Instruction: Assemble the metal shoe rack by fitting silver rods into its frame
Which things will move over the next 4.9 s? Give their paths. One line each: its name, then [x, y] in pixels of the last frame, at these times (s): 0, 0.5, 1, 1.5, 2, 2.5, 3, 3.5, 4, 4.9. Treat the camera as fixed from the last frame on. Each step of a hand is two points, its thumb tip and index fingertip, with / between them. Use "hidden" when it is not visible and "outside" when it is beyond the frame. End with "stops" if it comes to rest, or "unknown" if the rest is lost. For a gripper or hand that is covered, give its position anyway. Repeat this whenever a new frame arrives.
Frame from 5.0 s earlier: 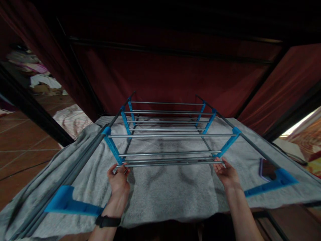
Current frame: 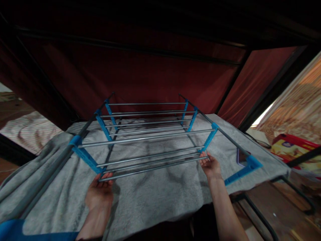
silver metal rod: [157, 169] [155, 168] [156, 168] [155, 166] [155, 167] [170, 173] [160, 183] [144, 172] [186, 163] [162, 173]
left hand: [102, 183]/[100, 176] [109, 180]/[106, 176] [124, 176]/[124, 173] [132, 173]/[132, 171] [138, 171]/[135, 172] [161, 180]/[157, 174] [172, 183]/[168, 177] [149, 170]/[147, 162] [182, 173]/[182, 160] [162, 174]/[164, 168]
right hand: [208, 158]/[209, 154] [206, 157]/[207, 154] [205, 154]/[207, 153] [202, 154]/[205, 152] [202, 153]/[203, 154] [188, 164]/[189, 165] [180, 172]/[180, 173] [185, 171]/[183, 173] [191, 170]/[190, 169] [201, 160]/[199, 158]

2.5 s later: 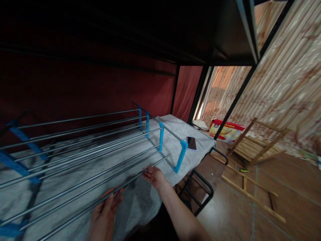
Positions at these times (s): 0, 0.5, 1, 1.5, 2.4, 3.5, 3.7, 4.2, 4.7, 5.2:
silver metal rod: [128, 183] [113, 199] [76, 195] [133, 167] [117, 187] [118, 184] stops
left hand: [115, 195]/[112, 192] [124, 192]/[124, 188] [85, 190]/[81, 182] [129, 176]/[130, 165] [118, 188]/[121, 182] [107, 194]/[109, 192] [107, 197]/[110, 195] [105, 199]/[108, 195] [101, 201]/[104, 197] [101, 201]/[105, 197]
right hand: [147, 166]/[149, 167] [136, 178]/[138, 179] [142, 174]/[141, 177] [148, 171]/[148, 171] [153, 158]/[153, 157] [164, 146]/[162, 148] [167, 145]/[164, 147] [164, 144]/[164, 146] [162, 144]/[163, 146] [162, 144]/[161, 145]

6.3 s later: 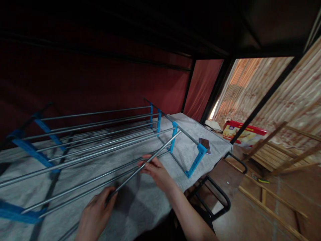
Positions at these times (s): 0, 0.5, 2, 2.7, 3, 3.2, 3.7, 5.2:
silver metal rod: [128, 180] [162, 140] [110, 185] [119, 179] [121, 180] [121, 182] [127, 179] [122, 183]
left hand: [115, 194]/[115, 190] [116, 184]/[110, 174] [101, 189]/[104, 186] [99, 191]/[99, 188] [88, 198]/[86, 196] [75, 208]/[67, 207] [50, 219]/[32, 219] unknown
right hand: [144, 165]/[143, 159] [150, 153]/[147, 153] [173, 153]/[176, 150] [172, 150]/[175, 152] [174, 150]/[177, 152] [175, 153]/[178, 151] [179, 151]/[181, 151] [174, 152]/[178, 152]

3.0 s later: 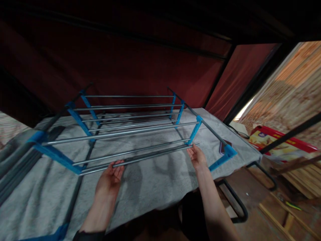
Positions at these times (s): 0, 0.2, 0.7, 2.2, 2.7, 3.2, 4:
left hand: [114, 167]/[114, 165] [105, 171]/[100, 169] [89, 174]/[78, 170] unknown

